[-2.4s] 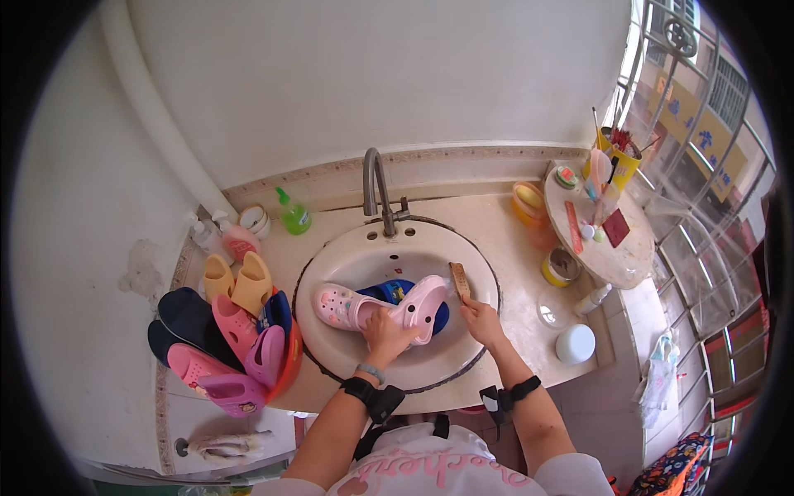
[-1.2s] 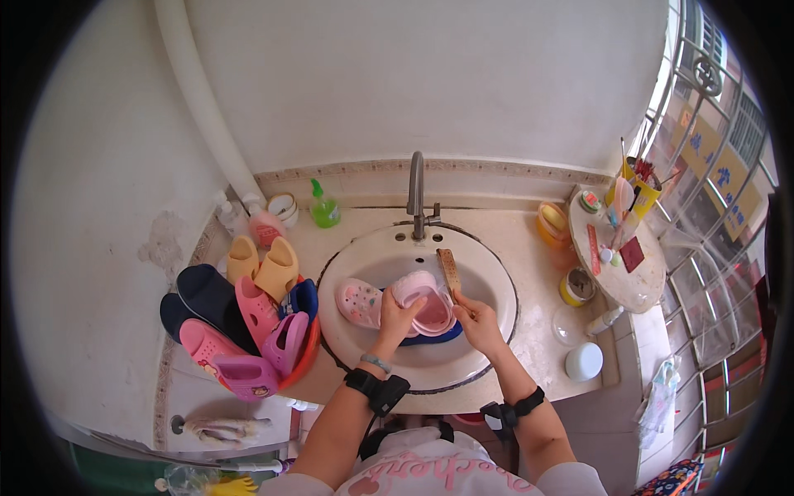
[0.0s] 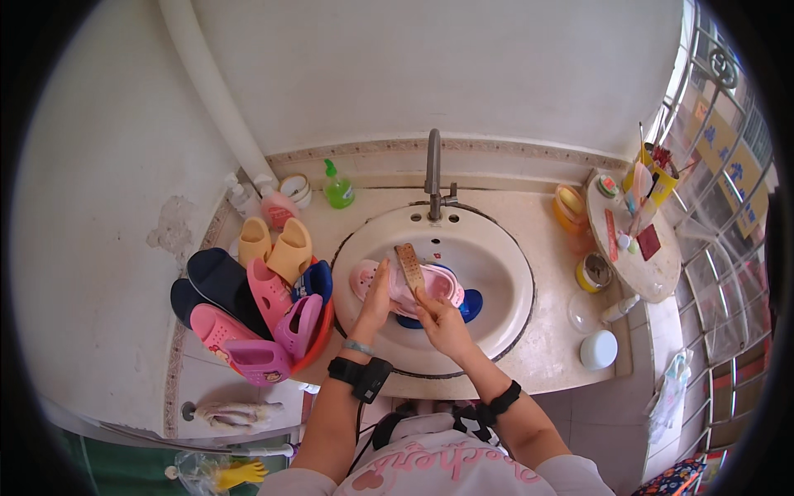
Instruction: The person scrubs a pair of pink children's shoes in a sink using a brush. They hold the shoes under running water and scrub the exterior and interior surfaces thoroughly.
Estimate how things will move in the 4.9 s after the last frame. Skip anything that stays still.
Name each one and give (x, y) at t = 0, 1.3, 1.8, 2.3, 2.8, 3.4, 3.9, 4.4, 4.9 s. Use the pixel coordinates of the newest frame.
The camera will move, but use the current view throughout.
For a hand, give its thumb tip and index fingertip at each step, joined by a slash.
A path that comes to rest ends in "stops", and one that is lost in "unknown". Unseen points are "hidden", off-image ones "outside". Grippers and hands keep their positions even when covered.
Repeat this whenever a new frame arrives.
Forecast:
light pink children's clog: (424, 288) (449, 290) (447, 292) (440, 293) (432, 305) stops
wooden scrub brush: (412, 272) (439, 290) (432, 291) (446, 293) (453, 287) (481, 312) (475, 304) (477, 286) (471, 277)
left hand: (388, 270)/(394, 259) (413, 293)/(408, 270) (406, 310)/(408, 289) (403, 315)/(402, 295) (400, 316)/(395, 301) stops
right hand: (422, 312)/(421, 291) (447, 327)/(448, 308) (447, 320)/(447, 304) (460, 319)/(461, 304) (461, 319)/(460, 303) (483, 341)/(482, 324) (480, 340)/(478, 322) (477, 324)/(476, 306) (473, 299)/(471, 291)

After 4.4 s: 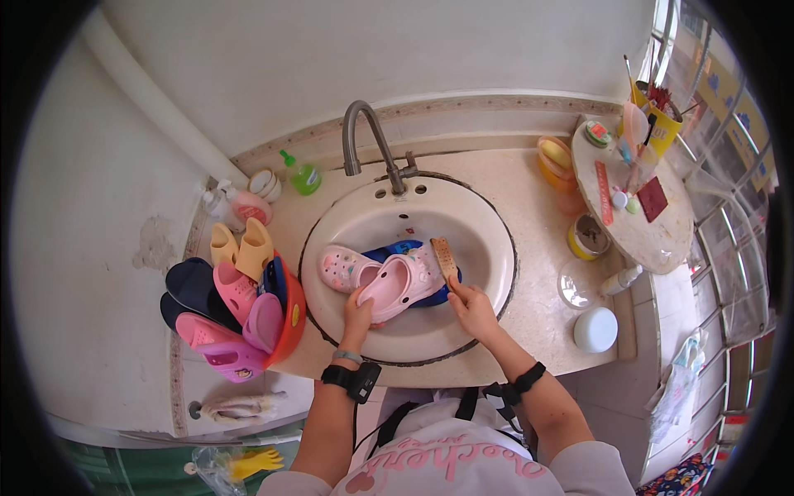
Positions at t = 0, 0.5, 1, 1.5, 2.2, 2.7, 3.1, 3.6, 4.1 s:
light pink children's clog: (402, 281) (403, 286) (411, 282) (409, 286) (409, 286) (409, 285) (412, 286) (419, 284) (409, 281)
wooden scrub brush: (445, 263) (442, 253) (408, 294) (438, 276) (439, 265) (442, 262) (443, 258) (430, 282) (445, 304)
right hand: (448, 305)/(447, 286) (446, 277)/(445, 267) (427, 326)/(422, 306) (452, 298)/(450, 289) (445, 290)/(446, 279) (447, 293)/(446, 281) (454, 297)/(450, 282) (448, 309)/(444, 296) (457, 331)/(454, 314)

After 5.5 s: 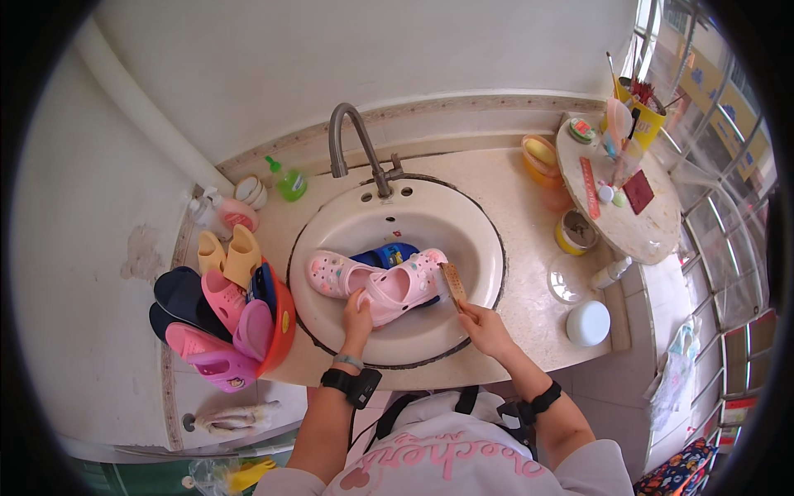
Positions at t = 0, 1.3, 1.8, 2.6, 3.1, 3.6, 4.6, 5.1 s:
light pink children's clog: (403, 285) (385, 275) (392, 278) (389, 271) (395, 266) (392, 269) stops
wooden scrub brush: (454, 286) (430, 256) (433, 233) (411, 278) (388, 310) (389, 313) (391, 302) (394, 294)
left hand: (367, 300)/(365, 288) (357, 300)/(349, 287) (364, 305)/(354, 289) (396, 315)/(363, 283) (400, 310)/(372, 282) stops
right hand: (458, 317)/(457, 302) (437, 290)/(439, 271) (438, 262)/(437, 256) (433, 311)/(427, 301) (388, 340)/(394, 330) (393, 342)/(394, 333) (402, 336)/(406, 329) (406, 326)/(410, 318)

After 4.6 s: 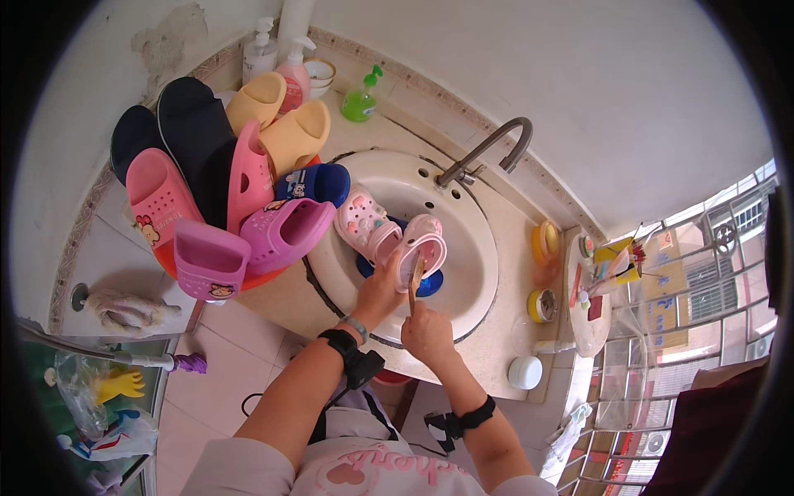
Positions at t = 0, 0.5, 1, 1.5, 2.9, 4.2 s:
wooden scrub brush: (416, 281) (419, 275) (422, 270) (415, 278) (430, 253) (425, 257)
right hand: (409, 318)/(417, 313) (414, 309)/(421, 304) (415, 305)/(421, 300) (407, 320)/(413, 314) (422, 274)/(428, 264) (413, 285)/(420, 274)

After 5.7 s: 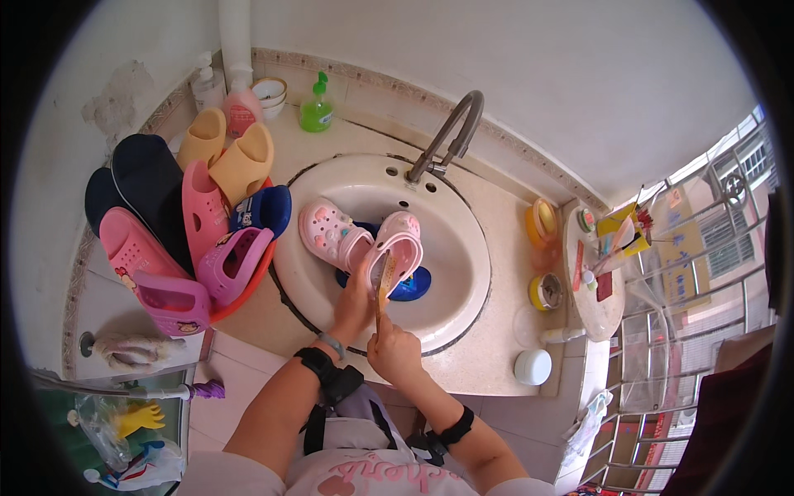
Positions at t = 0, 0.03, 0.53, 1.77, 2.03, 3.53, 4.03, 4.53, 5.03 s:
wooden scrub brush: (385, 283) (384, 284) (403, 273) (406, 255) (393, 284) (393, 271) (398, 283) (396, 285) (394, 266)
right hand: (378, 331)/(385, 307) (378, 331)/(385, 307) (399, 312)/(405, 298) (392, 285)/(402, 275) (388, 327)/(394, 320) (377, 305)/(385, 293) (390, 326)/(395, 320) (381, 326)/(387, 322) (374, 302)/(379, 299)

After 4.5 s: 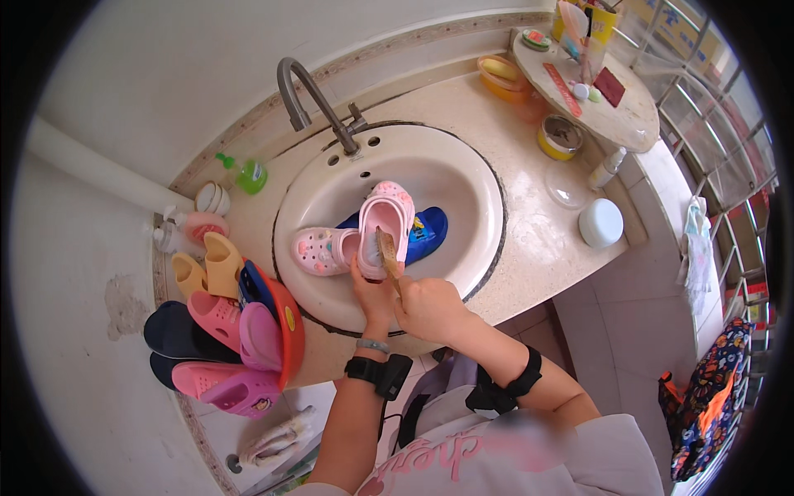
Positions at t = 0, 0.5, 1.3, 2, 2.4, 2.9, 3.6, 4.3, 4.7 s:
wooden scrub brush: (388, 257) (384, 238) (381, 233) (385, 232) (403, 261) (405, 266) (418, 243) (419, 225) (420, 233)
right hand: (401, 301)/(408, 292) (390, 282)/(397, 273) (379, 252)/(385, 250) (384, 253)/(390, 251) (435, 310)/(432, 286) (424, 309)/(423, 278) (440, 288)/(437, 264) (439, 271)/(432, 247) (442, 283)/(438, 257)

